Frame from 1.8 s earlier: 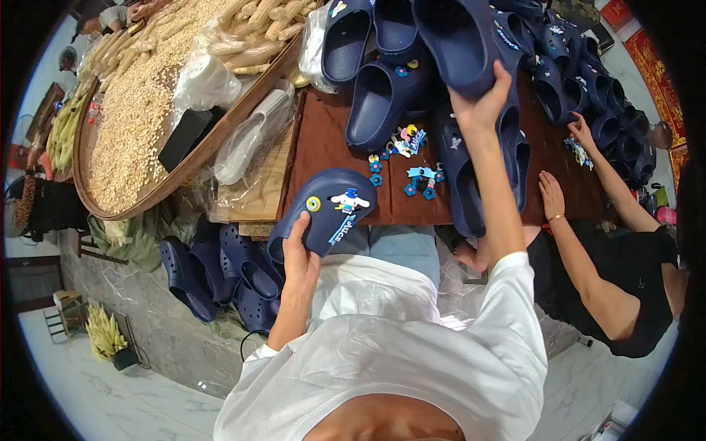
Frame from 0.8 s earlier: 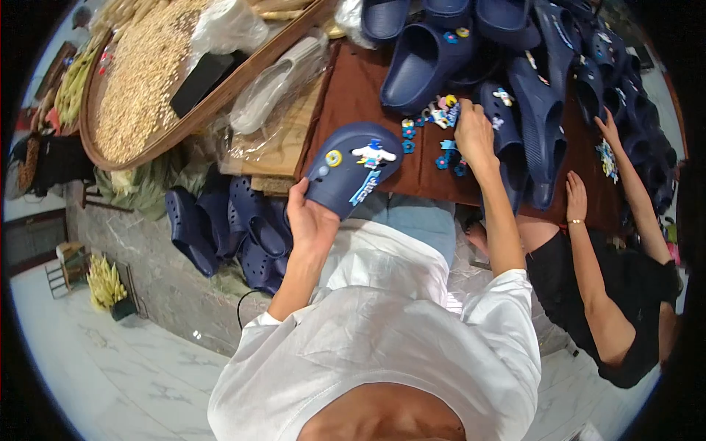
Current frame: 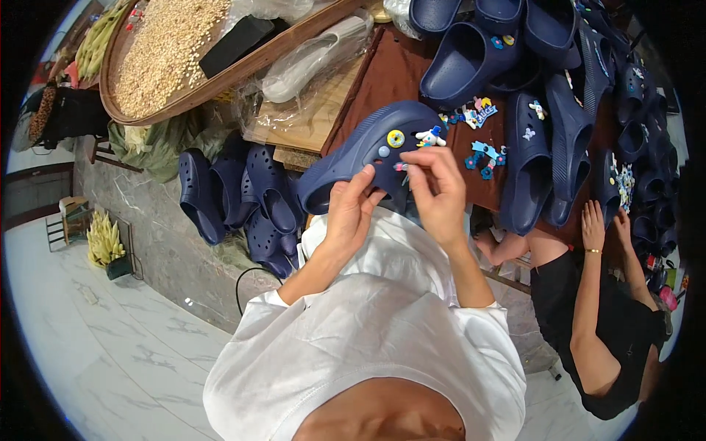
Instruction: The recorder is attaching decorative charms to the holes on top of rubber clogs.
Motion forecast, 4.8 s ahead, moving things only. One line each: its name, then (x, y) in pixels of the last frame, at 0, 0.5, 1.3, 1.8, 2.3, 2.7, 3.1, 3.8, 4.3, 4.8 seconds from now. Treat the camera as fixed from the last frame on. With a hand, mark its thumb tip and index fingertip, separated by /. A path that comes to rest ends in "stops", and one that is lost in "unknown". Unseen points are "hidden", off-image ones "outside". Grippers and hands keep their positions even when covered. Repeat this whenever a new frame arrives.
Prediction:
pink lollipop charm: (400, 166) (381, 171) hidden hidden (347, 154) (347, 152) (345, 156) (344, 156) (346, 156) (349, 151)
left hand: (365, 165)/(380, 165) (379, 174)/(378, 161) (361, 160)/(365, 154) (346, 150)/(355, 150) (351, 150)/(363, 145) (373, 166)/(372, 148) (372, 168)/(372, 149) (370, 165)/(372, 149) (370, 163)/(375, 148) (368, 160)/(381, 134)
right hand: (410, 166)/(405, 156) (391, 174)/(391, 166) (382, 197)/(376, 185) (436, 167)/(439, 152) (427, 165)/(433, 141) (464, 170)/(468, 154) (463, 165)/(476, 147) (480, 147)/(496, 134) (487, 154)/(495, 133) (485, 139)/(489, 129)

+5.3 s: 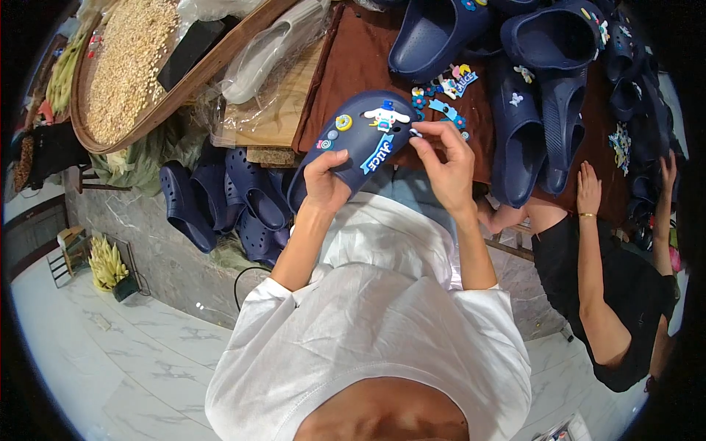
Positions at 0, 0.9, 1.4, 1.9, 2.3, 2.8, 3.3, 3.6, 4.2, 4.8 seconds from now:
navy clog with dog, banner and ring charms: (353, 143) (342, 168) (349, 174) (361, 138) (358, 100) outside outside hidden hidden hidden
navy clog with open holes: hidden hidden hidden hidden hidden hidden hidden hidden (260, 182) (237, 188)
pink lollipop charm: (323, 144) (319, 180) (318, 180) (329, 148) (313, 96) hidden hidden hidden hidden hidden
small pale charm: (416, 133) (397, 154) (396, 161) hidden hidden hidden hidden hidden hidden hidden
left hand: (343, 154)/(358, 121) (349, 194)/(361, 180) (349, 191)/(362, 171) (362, 172)/(351, 139) (342, 137)/(341, 102) outside unknown
right hand: (415, 140)/(416, 129) (396, 157)/(401, 120) (397, 163)/(402, 127) (410, 138)/(421, 103) (419, 120)/(427, 99) (391, 140)/(388, 130) (392, 140)/(390, 130) (403, 134)/(396, 126) (395, 132)/(388, 123) (390, 138)/(386, 129)

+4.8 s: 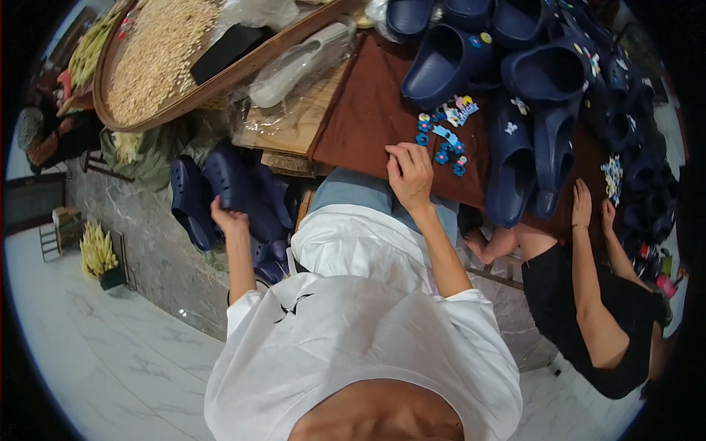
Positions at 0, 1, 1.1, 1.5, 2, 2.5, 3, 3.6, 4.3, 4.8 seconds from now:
navy clog with open holes: (243, 193) (363, 155) (363, 153) (363, 149) (355, 162) (347, 169) (343, 168) (360, 175) (357, 177) (343, 170)
blue Alice banner charm: (446, 135) (438, 133) (437, 132) (442, 123) (399, 117) (405, 137) (408, 150) (401, 156) (398, 152) (400, 141)
white dog charm with blue hat: hidden hidden hidden hidden hidden hidden (452, 113) (452, 113) (448, 115) (412, 141)
left hand: (216, 194)/(227, 191) (361, 164)/(367, 168) (356, 156)/(366, 154) (361, 140)/(367, 133) (372, 170)/(374, 164) (375, 189)/(368, 168) (371, 203)/(364, 173) (337, 176)/(354, 161) (347, 176)/(356, 160) (353, 164)/(365, 158)
right hand: (393, 156)/(391, 148) (441, 137)/(448, 128) (439, 137)/(447, 129) (437, 130)/(446, 122) (406, 129)/(408, 122) (407, 146)/(413, 118) (404, 161)/(408, 127) (398, 164)/(410, 140) (442, 121)/(450, 106) (406, 158)/(420, 139)

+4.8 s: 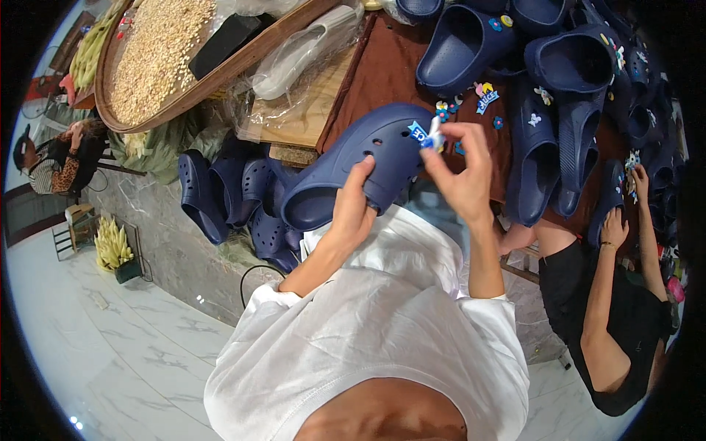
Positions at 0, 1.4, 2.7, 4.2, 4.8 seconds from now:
navy clog with open holes: (359, 163) (367, 158) (372, 157) (380, 159) (382, 160)
blue Alice banner charm: (419, 133) (438, 158) (424, 138) (416, 123) (418, 137)
white dog charm with blue hat: (434, 137) (380, 161) (365, 154) (364, 149) (358, 163)
blue flower charm: hidden (466, 149) (466, 149) (424, 153) (419, 167)
left hand: (369, 158)/(382, 151) (375, 159)/(377, 146) (369, 174)/(376, 157) (380, 160)/(393, 147) (373, 180)/(386, 164)
right hand: (426, 153)/(442, 132) (393, 178)/(395, 166) (382, 175)/(387, 165) (426, 160)/(429, 150) (419, 166)/(441, 137)

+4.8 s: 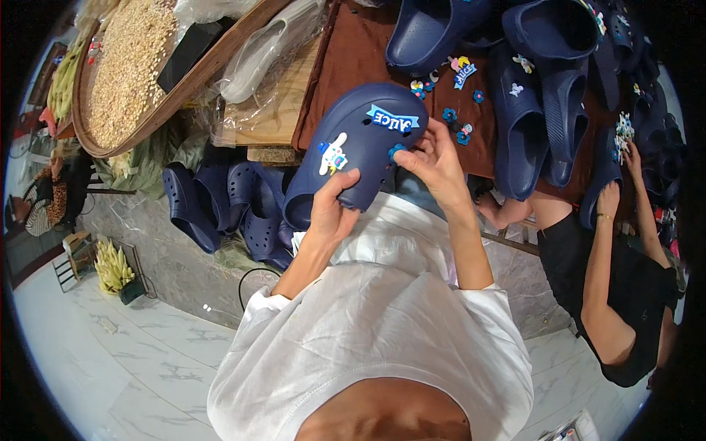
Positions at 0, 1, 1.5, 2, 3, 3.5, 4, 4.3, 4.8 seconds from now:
navy clog with open holes: (359, 149) (369, 141) (373, 143) (354, 168) (353, 170) (354, 166) hidden hidden hidden
blue Alice banner charm: (393, 120) (392, 112) (398, 105) (369, 132) (364, 127) (372, 127) hidden hidden hidden
white dog charm with blue hat: (332, 155) (336, 142) (345, 138) (320, 176) (321, 170) (326, 168) hidden hidden hidden
blue flower charm: (397, 152) (394, 143) (403, 136) (377, 163) (375, 155) (384, 155) hidden hidden hidden
small lilac bunny charm: hidden hidden hidden hidden hidden (403, 133) (394, 137) (399, 133) (395, 147)
left hand: (351, 171)/(363, 152) (317, 196)/(340, 163) (342, 155)/(364, 140) (354, 154)/(362, 141) (381, 155)/(383, 138) (389, 162)/(387, 144) unknown
right hand: (397, 150)/(418, 117) (396, 140)/(407, 120) (406, 130)/(408, 109) (379, 160)/(381, 123) (447, 72)/(450, 58) (411, 134)/(406, 127) (399, 143)/(401, 130) (404, 136)/(405, 126) (401, 147)/(405, 141)

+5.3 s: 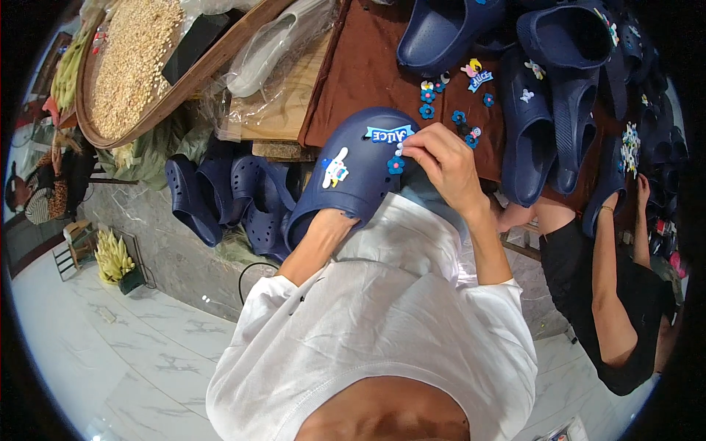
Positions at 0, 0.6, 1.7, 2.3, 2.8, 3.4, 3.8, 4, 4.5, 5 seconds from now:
small lilac bunny charm: (400, 149) (411, 143) (400, 140) (402, 137) (405, 129) stops
right hand: (408, 153)/(412, 146) (411, 146)/(413, 138) (411, 139)/(418, 128) (402, 135)/(420, 107) (400, 136)/(410, 101) (403, 132)/(416, 102) (406, 142)/(424, 104) (409, 143)/(421, 106) (409, 132)/(413, 103) (400, 144)/(408, 106)

